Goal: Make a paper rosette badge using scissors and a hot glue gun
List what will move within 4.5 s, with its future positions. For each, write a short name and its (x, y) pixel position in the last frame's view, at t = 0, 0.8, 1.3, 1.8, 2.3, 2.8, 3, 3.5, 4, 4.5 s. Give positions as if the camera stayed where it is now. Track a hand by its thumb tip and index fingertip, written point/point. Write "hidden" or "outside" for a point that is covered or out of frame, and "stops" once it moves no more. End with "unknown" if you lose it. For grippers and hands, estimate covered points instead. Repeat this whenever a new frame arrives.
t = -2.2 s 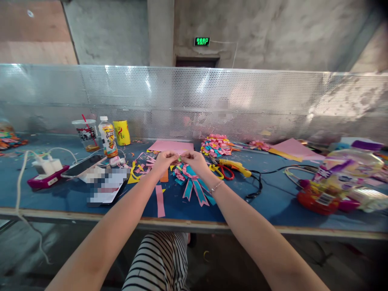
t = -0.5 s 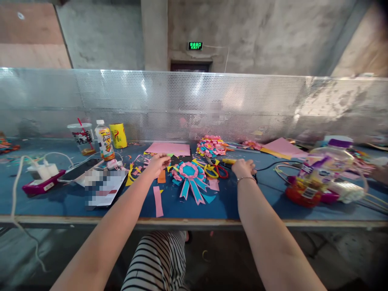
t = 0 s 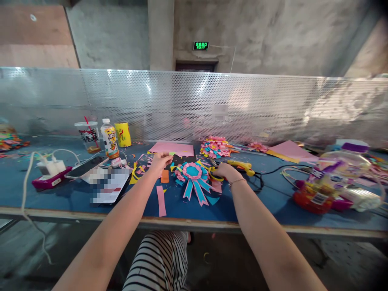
yellow-handled scissors: (213, 171) (195, 161) (191, 163) (191, 164) (192, 164) (190, 163) (190, 162) (192, 164) (196, 157) (196, 157)
left hand: (174, 156)/(171, 155) (174, 149)/(173, 150) (176, 150)/(174, 150) (176, 150)/(174, 150) (176, 150)/(174, 151) (174, 149)/(170, 147) (174, 149)/(170, 146) (177, 151)/(173, 150) stops
right hand: (213, 173)/(215, 172) (193, 164)/(195, 164) (190, 165)/(191, 166) (190, 165)/(191, 167) (190, 165)/(192, 168) (191, 165)/(192, 168) (190, 166)/(191, 169) (191, 166)/(193, 169) (192, 159)/(195, 161) (195, 157)/(198, 159)

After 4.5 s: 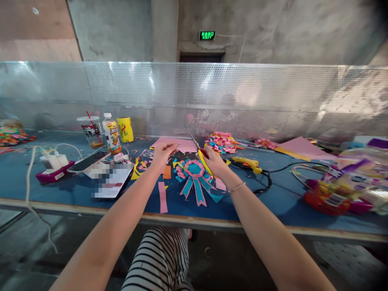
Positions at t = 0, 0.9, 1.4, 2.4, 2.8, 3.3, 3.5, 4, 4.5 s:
pink and blue paper rosette: (193, 175) (193, 175) (193, 175) (193, 175) (191, 174) (204, 136) (207, 135) (193, 152) (192, 153)
yellow-handled scissors: (200, 153) (196, 159) (195, 160) (211, 170) (216, 174) stops
small green paper piece: (176, 147) (174, 144) (176, 144) (171, 151) (172, 150) (172, 157) (175, 162) (179, 143) (176, 144)
left hand: (177, 146)/(176, 144) (173, 145)/(171, 143) (174, 144)/(173, 143) (170, 152)/(172, 154) (170, 152)/(170, 152) (169, 159)/(170, 156) (175, 159)/(175, 155) (179, 146)/(178, 144) (178, 145)/(177, 150)
right hand: (198, 153)/(201, 155) (196, 159)/(199, 161) (194, 162)/(194, 162) unknown

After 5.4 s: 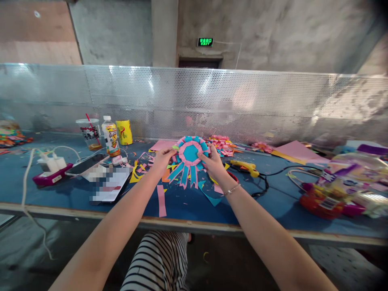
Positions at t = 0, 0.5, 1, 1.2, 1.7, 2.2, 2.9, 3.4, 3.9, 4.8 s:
pink and blue paper rosette: (191, 156) (195, 157) (193, 172) stops
small green paper piece: (175, 148) (168, 165) (171, 166) (171, 166) (182, 156) (186, 158) stops
left hand: (177, 150)/(177, 153) (166, 159)/(166, 160) (168, 169)/(167, 169) (167, 169)/(168, 168) (179, 158)/(180, 157) (184, 159)/(184, 160) (187, 161)/(183, 156) (189, 161)/(184, 156) (189, 160)/(184, 156) (185, 159)/(182, 154)
right hand: (199, 152)/(203, 147) (203, 150)/(207, 148) (198, 163)/(201, 161) (198, 167)/(201, 162) (193, 157)/(191, 158) (189, 160)/(188, 160) stops

